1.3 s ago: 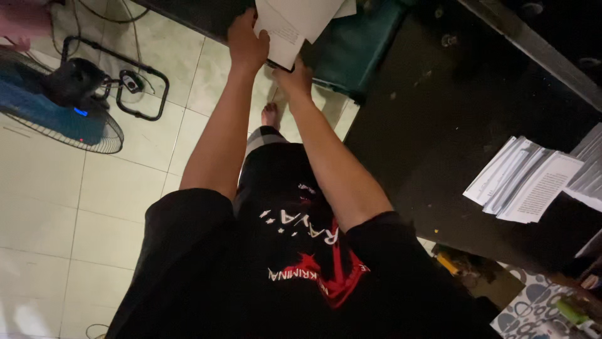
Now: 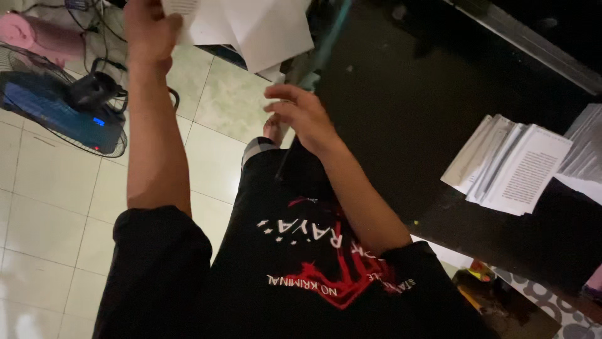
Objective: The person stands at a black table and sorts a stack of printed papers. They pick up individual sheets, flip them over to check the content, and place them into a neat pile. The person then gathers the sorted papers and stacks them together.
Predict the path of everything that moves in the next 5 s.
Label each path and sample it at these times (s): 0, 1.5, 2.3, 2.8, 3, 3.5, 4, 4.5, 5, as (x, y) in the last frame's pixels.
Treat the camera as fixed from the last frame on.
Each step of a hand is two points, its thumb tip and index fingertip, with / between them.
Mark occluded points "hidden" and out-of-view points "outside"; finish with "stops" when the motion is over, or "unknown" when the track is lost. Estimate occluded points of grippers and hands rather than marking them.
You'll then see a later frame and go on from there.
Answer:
small bundle of printed pages: (184, 9) (425, 167) (426, 165) (443, 116) (447, 96) (452, 50) (455, 47) stops
left hand: (174, 21)/(174, 1) (427, 181)/(429, 168) (423, 166)/(425, 162) (428, 136)/(432, 119) (422, 116)/(416, 98) (376, 94)/(365, 76) (378, 95)/(366, 77) (379, 95)/(367, 80) (365, 100)/(356, 87)
right hand: (274, 105)/(267, 92) (426, 176)/(450, 162) (433, 169)/(437, 167) (437, 162)/(469, 146) (448, 142)/(474, 127) (456, 88)/(479, 71) (458, 82)/(480, 64) stops

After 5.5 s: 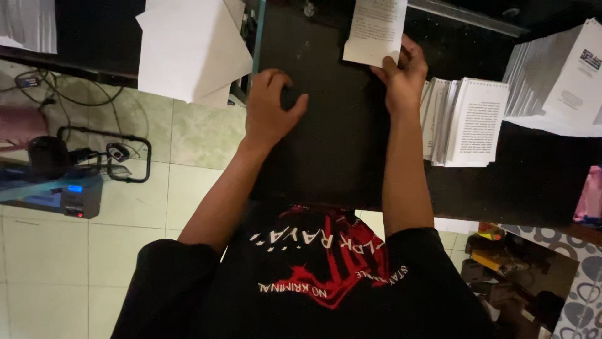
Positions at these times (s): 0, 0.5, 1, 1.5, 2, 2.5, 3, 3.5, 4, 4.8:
small bundle of printed pages: (375, 24) (378, 47) (435, 92) (517, 93) (480, 116) (484, 121) stops
small bundle of printed pages: hidden hidden hidden hidden hidden hidden hidden (175, 43) (194, 38) (204, 47)
large blank white sheets: (193, 47) (193, 47) (193, 47) (193, 47) (193, 47) (193, 47) (189, 51) (201, 1) outside outside
left hand: (304, 94)/(291, 86) (314, 88)/(301, 87) (452, 120)/(457, 115) (449, 142)/(443, 132) (347, 160)/(345, 159) (179, 102)/(168, 122) (171, 74)/(153, 91) outside outside outside
right hand: (387, 58)/(398, 38) (394, 92)/(415, 66) (464, 141)/(486, 115) (539, 155)/(552, 143) (472, 169)/(484, 164) (306, 155)/(304, 153) (251, 114)/(250, 114) (176, 122)/(179, 122) (178, 67)/(195, 77) (191, 78)/(207, 86)

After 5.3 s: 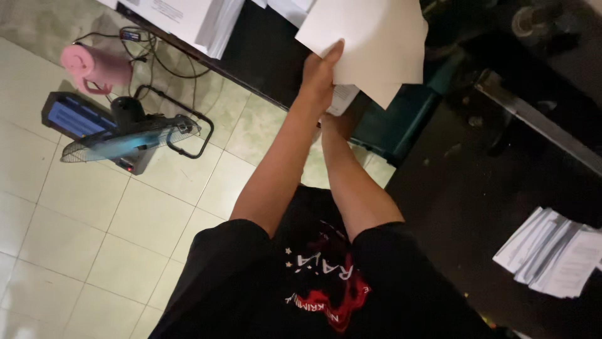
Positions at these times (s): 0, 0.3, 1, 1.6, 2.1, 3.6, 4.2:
small bundle of printed pages: (342, 98) (338, 99) (340, 182) (571, 244) outside (506, 213) (456, 192)
large blank white sheets: (367, 42) (358, 37) (344, 69) stops
left hand: (340, 44)/(339, 37) (335, 47)/(335, 44) (316, 85)/(304, 91) (546, 231)/(560, 227) outside/(582, 257) (485, 216)/(492, 194) (438, 186)/(441, 165)
right hand: (322, 117)/(322, 121) (334, 108)/(338, 105) (348, 205)/(358, 184) (544, 254)/(564, 241) outside (502, 227)/(537, 213) (466, 205)/(481, 189)

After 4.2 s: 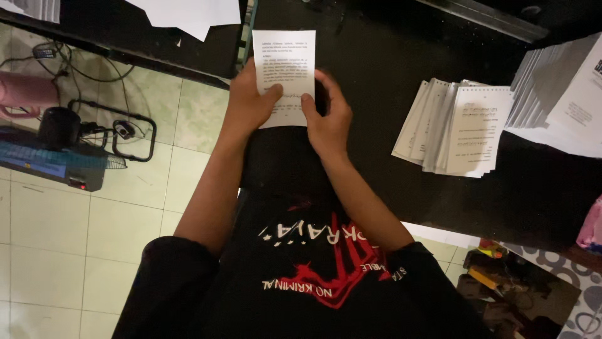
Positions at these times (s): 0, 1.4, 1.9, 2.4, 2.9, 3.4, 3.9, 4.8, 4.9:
small bundle of printed pages: (285, 82) (377, 104) (375, 62) (373, 23) (375, 27) (377, 25) (376, 26) (455, 130) (494, 131)
left hand: (276, 85)/(273, 61) (357, 111)/(361, 102) (318, 60)/(304, 41) (248, 103)/(230, 85) (256, 101)/(241, 77) (257, 102)/(239, 73) (246, 107)/(224, 80) (453, 158)/(458, 142) (438, 149)/(438, 130)
right hand: (306, 96)/(315, 73) (378, 138)/(403, 119) (385, 106)/(404, 86) (383, 56)/(399, 33) (384, 54)/(400, 34) (383, 56)/(399, 36) (387, 64)/(402, 40) (469, 187)/(474, 168) (499, 193)/(509, 176)

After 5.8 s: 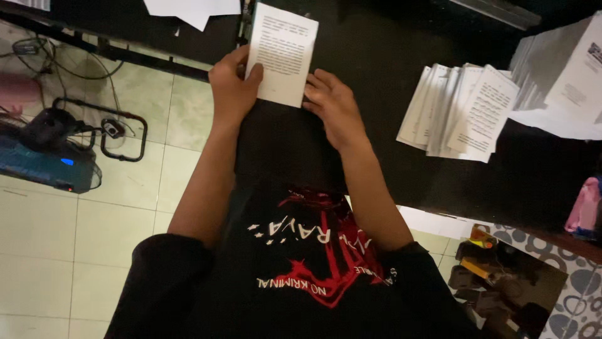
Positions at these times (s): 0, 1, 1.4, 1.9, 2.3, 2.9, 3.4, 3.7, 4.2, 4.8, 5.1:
small bundle of printed pages: (281, 57) (339, 100) (340, 103) (372, 55) (375, 23) (379, 13) (378, 13) (378, 11) (378, 9) (387, 35) (494, 98)
left hand: (258, 63)/(257, 49) (328, 98)/(328, 87) (332, 96)/(331, 90) (357, 57)/(353, 41) (310, 57)/(287, 33) (323, 63)/(297, 35) (332, 71)/(303, 35) (333, 71)/(304, 35) (331, 70)/(302, 36) (327, 64)/(299, 33) (339, 67)/(323, 47)
right hand: (308, 87)/(315, 71) (341, 109)/(351, 92) (343, 116)/(350, 105) (376, 97)/(400, 79) (386, 56)/(403, 34) (388, 37)/(406, 14) (389, 38)/(405, 16) (388, 37)/(407, 14) (390, 35)/(406, 13) (397, 69)/(418, 44) (501, 141)/(520, 132)

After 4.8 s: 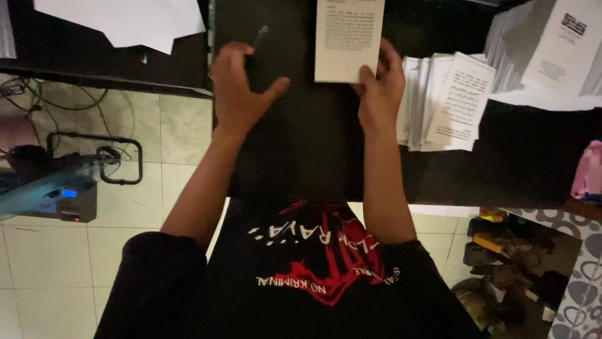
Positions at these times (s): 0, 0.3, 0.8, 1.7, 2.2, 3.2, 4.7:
small bundle of printed pages: (348, 36) (462, 90) (496, 104) hidden hidden hidden hidden
thick stack of hole-punched pages: (443, 102) (443, 102) (443, 102) (410, 96) (397, 109) (368, 111) (368, 134)
left hand: (287, 78)/(252, 53) (299, 80)/(277, 63) (451, 65)/(443, 46) (459, 91)/(429, 69) (418, 116)/(421, 83) (371, 142)/(352, 90) (378, 176)/(351, 103)
right hand: (362, 70)/(379, 43) (473, 134)/(491, 123) (489, 156)/(501, 152) (467, 144)/(458, 131) (438, 160)/(462, 134) (382, 147)/(433, 117) (398, 165)/(431, 121)

